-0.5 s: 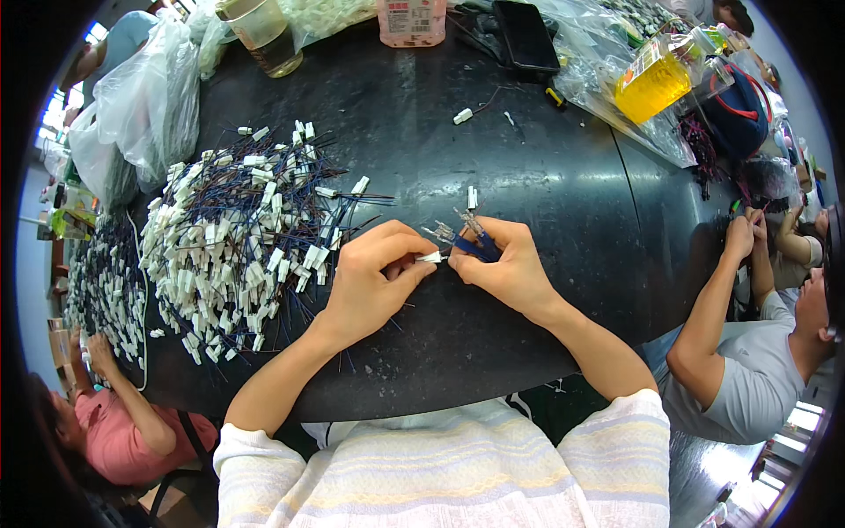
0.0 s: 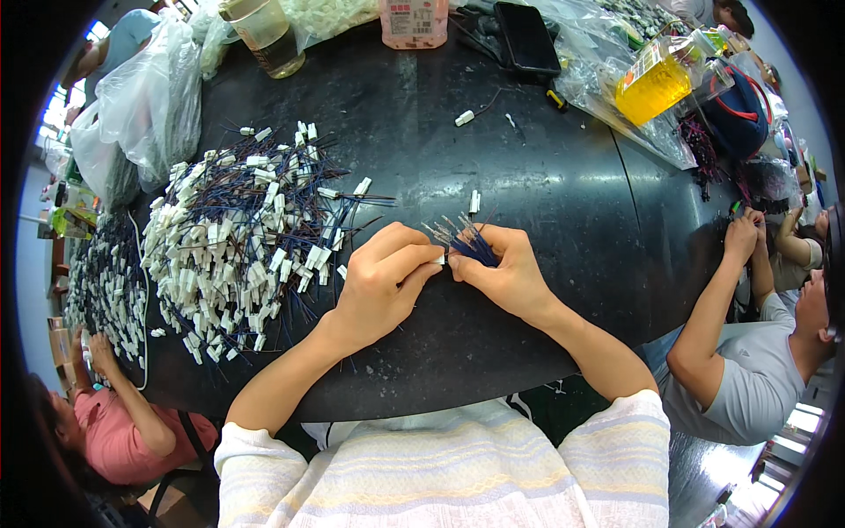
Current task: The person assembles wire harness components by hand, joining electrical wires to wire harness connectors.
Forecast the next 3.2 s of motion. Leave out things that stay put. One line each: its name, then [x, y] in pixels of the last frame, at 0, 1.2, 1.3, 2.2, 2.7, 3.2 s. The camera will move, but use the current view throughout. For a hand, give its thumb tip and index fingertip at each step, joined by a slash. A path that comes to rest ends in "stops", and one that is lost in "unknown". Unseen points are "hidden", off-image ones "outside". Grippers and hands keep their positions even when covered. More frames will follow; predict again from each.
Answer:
bundle of blue wires: [474, 247] [486, 231] [486, 231] [478, 235] [528, 203] [510, 207]
white connector with wire: [475, 202] [418, 230] [417, 229] [433, 248] hidden hidden
white connector with brown wire: [463, 119] [463, 119] [463, 119] [463, 119] [463, 119] [447, 204]
left hand: [433, 263]/[435, 252] [414, 234]/[421, 226] [414, 233]/[420, 226] [424, 251]/[428, 240] [450, 142]/[447, 116] [438, 210]/[435, 202]
right hand: [453, 259]/[452, 257] [467, 244]/[472, 242] [467, 245]/[474, 243] [455, 243]/[456, 247] [518, 185]/[518, 188] [481, 210]/[485, 211]

